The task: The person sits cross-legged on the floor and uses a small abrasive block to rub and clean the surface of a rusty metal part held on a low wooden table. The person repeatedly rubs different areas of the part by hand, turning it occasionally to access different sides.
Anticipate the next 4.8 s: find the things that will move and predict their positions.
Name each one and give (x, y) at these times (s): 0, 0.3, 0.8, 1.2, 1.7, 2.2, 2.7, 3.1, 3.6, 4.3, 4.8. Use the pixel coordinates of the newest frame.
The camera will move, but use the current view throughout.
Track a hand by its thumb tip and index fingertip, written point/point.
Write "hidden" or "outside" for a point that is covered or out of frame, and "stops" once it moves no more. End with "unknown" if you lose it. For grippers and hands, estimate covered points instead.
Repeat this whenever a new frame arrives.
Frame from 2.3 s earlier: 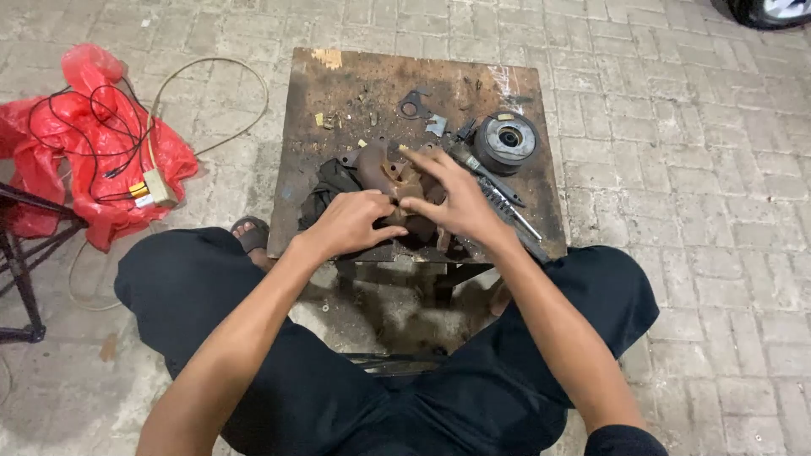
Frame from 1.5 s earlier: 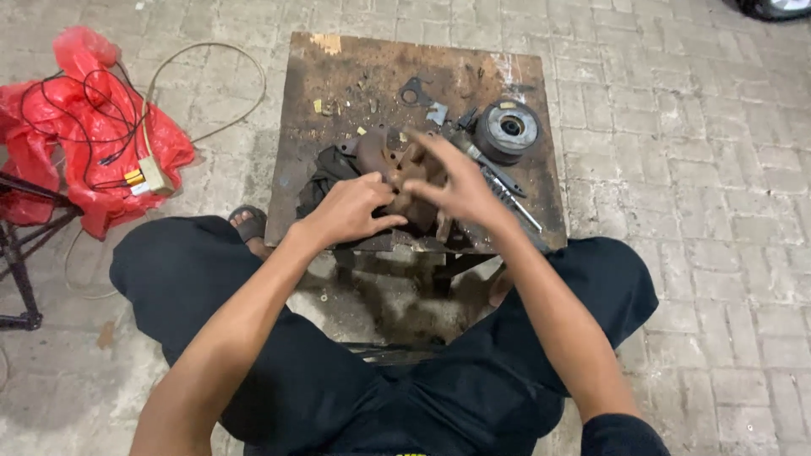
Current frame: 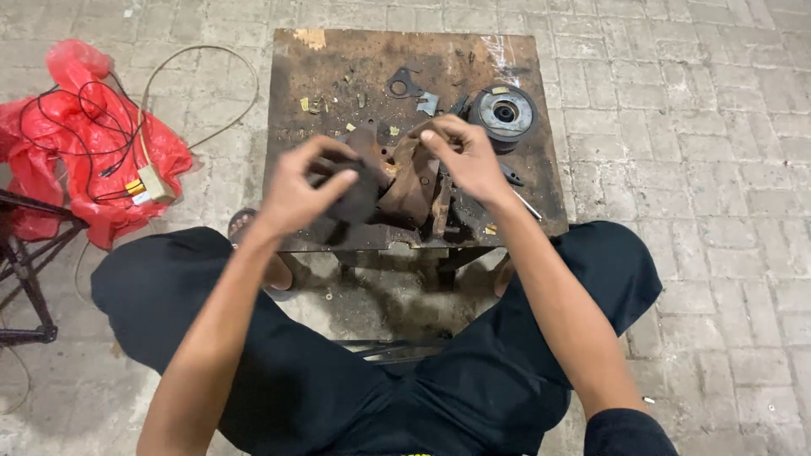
dark abrasive cloth: (346, 198) (370, 210) (383, 192) (368, 201) (389, 179) (368, 197) (387, 182) (388, 171) (376, 186) (386, 168) (390, 164)
left hand: (354, 176)/(354, 155) (390, 195)/(405, 181) (396, 207)/(412, 180) (384, 226)/(401, 203) (404, 196)/(426, 162) (379, 223)/(404, 199) (394, 205)/(419, 175) (396, 191)/(416, 161) (380, 201)/(400, 184) (387, 174)/(409, 167) (381, 185)/(414, 169)
right hand: (420, 135)/(426, 153) (422, 134)/(418, 151) (423, 127)/(420, 157) (419, 123)/(426, 154) (424, 117)/(428, 150) (440, 113)/(436, 148) (438, 117)/(419, 111) (435, 119)/(438, 109) (436, 119)/(434, 103) (445, 124)/(446, 117) (453, 116)/(452, 108)

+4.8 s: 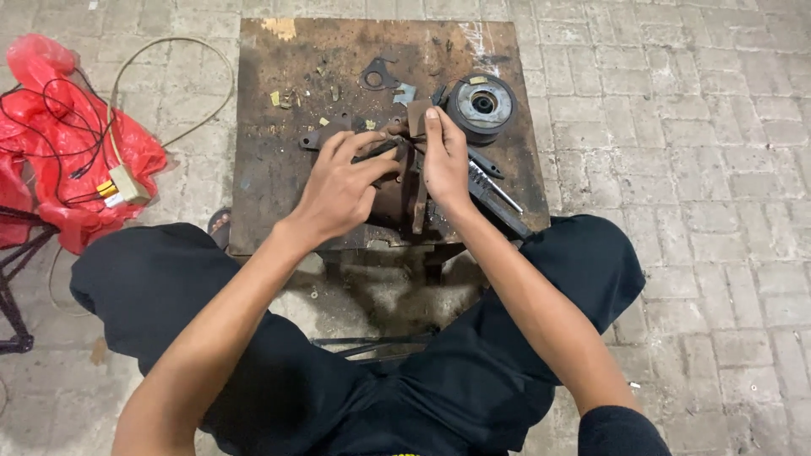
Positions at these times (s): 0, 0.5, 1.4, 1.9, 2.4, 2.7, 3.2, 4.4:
dark abrasive cloth: (366, 160) (370, 172) (363, 163) (369, 170) (334, 199) (334, 197) (352, 180) (306, 186)
left hand: (358, 181)/(392, 164) (388, 187)/(410, 153) (373, 189)/(389, 154) (362, 198)/(397, 167) (336, 238)/(362, 214) (331, 237)/(362, 212) (353, 206)/(389, 169) (333, 173)/(333, 164)
right hand: (430, 108)/(430, 100) (432, 112)/(432, 102) (422, 111)/(422, 101) (434, 110)/(434, 102) (432, 110)/(437, 100) (443, 109)/(446, 104) (444, 112)/(438, 106) (422, 130)/(416, 130)

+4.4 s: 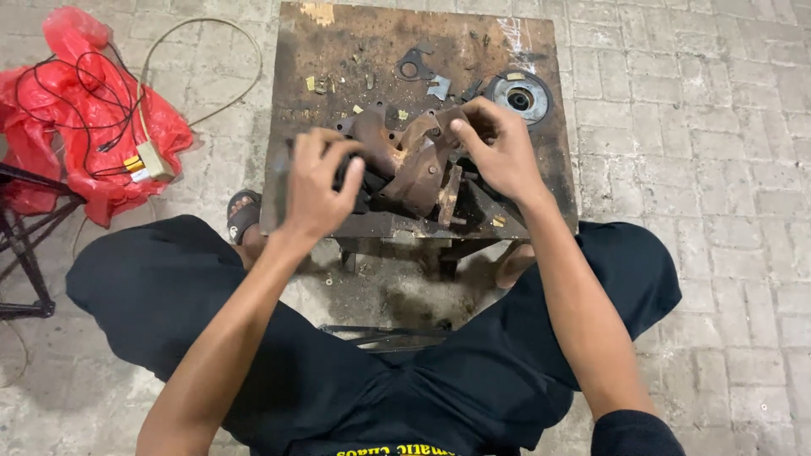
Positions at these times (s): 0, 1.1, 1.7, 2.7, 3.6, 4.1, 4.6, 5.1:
rusty metal exhaust manifold: (405, 161) (399, 161) (392, 160) (393, 159) (396, 148) (390, 153) stops
dark abrasive cloth: (332, 171) (314, 164) stops
left hand: (360, 160)/(361, 151) (398, 196)/(380, 188) (383, 184)/(371, 169) (378, 186)/(369, 175) (384, 183)/(375, 157) (380, 183)/(369, 159) (373, 160)/(367, 182) (376, 165)/(371, 158)
right hand: (454, 122)/(449, 121) (421, 155)/(426, 153) (411, 146)/(409, 136) (408, 153)/(407, 135) (388, 163)/(398, 102) (386, 167)/(399, 124) (386, 165)/(388, 136) (394, 175)/(396, 138)

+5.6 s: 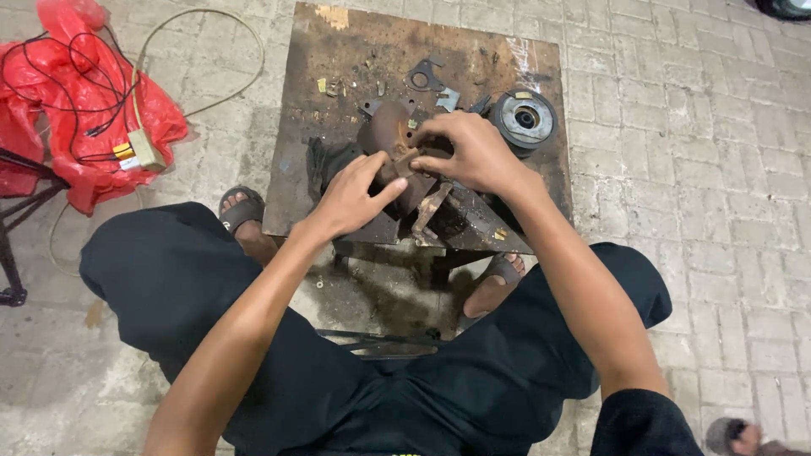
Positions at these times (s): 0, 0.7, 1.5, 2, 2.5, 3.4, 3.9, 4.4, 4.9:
left hand: (402, 178)/(388, 160) (403, 194)/(387, 182) (401, 192)/(384, 180) (400, 189)/(386, 176) (401, 193)/(386, 174) (401, 191)/(386, 176) (405, 190)/(390, 175) (402, 188)/(389, 171) (402, 191)/(385, 178)
right hand: (415, 163)/(419, 146) (415, 168)/(426, 146) (416, 163)/(411, 131) (423, 158)/(413, 113) (418, 156)/(410, 122) (414, 162)/(401, 127) (401, 167)/(400, 136) (401, 171)/(406, 125) (419, 157)/(433, 116)

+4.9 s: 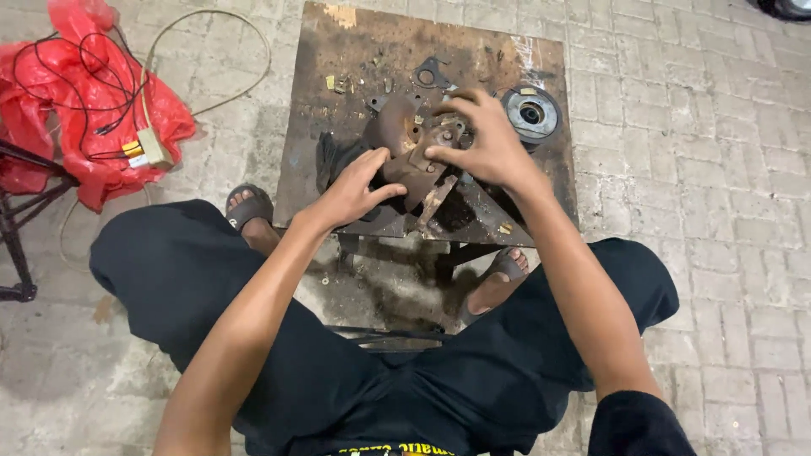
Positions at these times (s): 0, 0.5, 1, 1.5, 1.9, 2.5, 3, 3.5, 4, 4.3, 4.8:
left hand: (406, 187)/(389, 175) (405, 187)/(390, 169) (409, 188)/(392, 174) (408, 183)/(391, 166) (408, 188)/(396, 161) (411, 185)/(393, 169) (412, 187)/(394, 171) (413, 187)/(389, 171) (411, 168)/(384, 177) (417, 183)/(390, 175) (410, 189)/(394, 159)
right hand: (422, 153)/(436, 113) (433, 155)/(439, 108) (425, 157)/(427, 115) (402, 165)/(414, 121) (409, 172)/(416, 117) (435, 143)/(443, 106) (413, 164)/(422, 121) (423, 155)/(437, 114) (413, 162)/(425, 114) (395, 176)/(409, 121) (409, 167)/(422, 108)

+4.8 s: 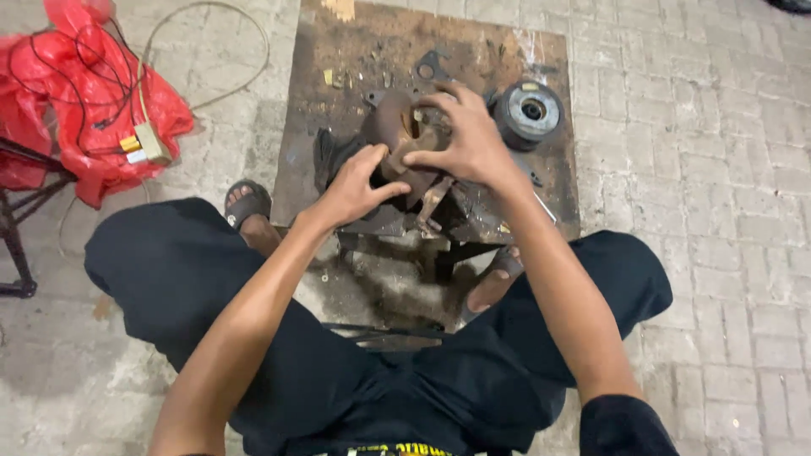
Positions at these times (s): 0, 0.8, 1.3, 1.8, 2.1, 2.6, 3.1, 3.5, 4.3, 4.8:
left hand: (407, 188)/(392, 157) (413, 192)/(391, 172) (408, 189)/(393, 166) (410, 165)/(386, 178) (417, 187)/(389, 175) (411, 191)/(394, 162) (414, 193)/(396, 165) (409, 191)/(392, 159) (403, 167)/(383, 167) (417, 194)/(394, 168)
right hand: (406, 165)/(419, 105) (419, 162)/(436, 100) (438, 157)/(451, 92) (410, 165)/(423, 113) (423, 158)/(437, 96) (434, 159)/(446, 87) (428, 160)/(442, 84) (425, 158)/(446, 82) (421, 154)/(431, 98) (412, 167)/(421, 92)

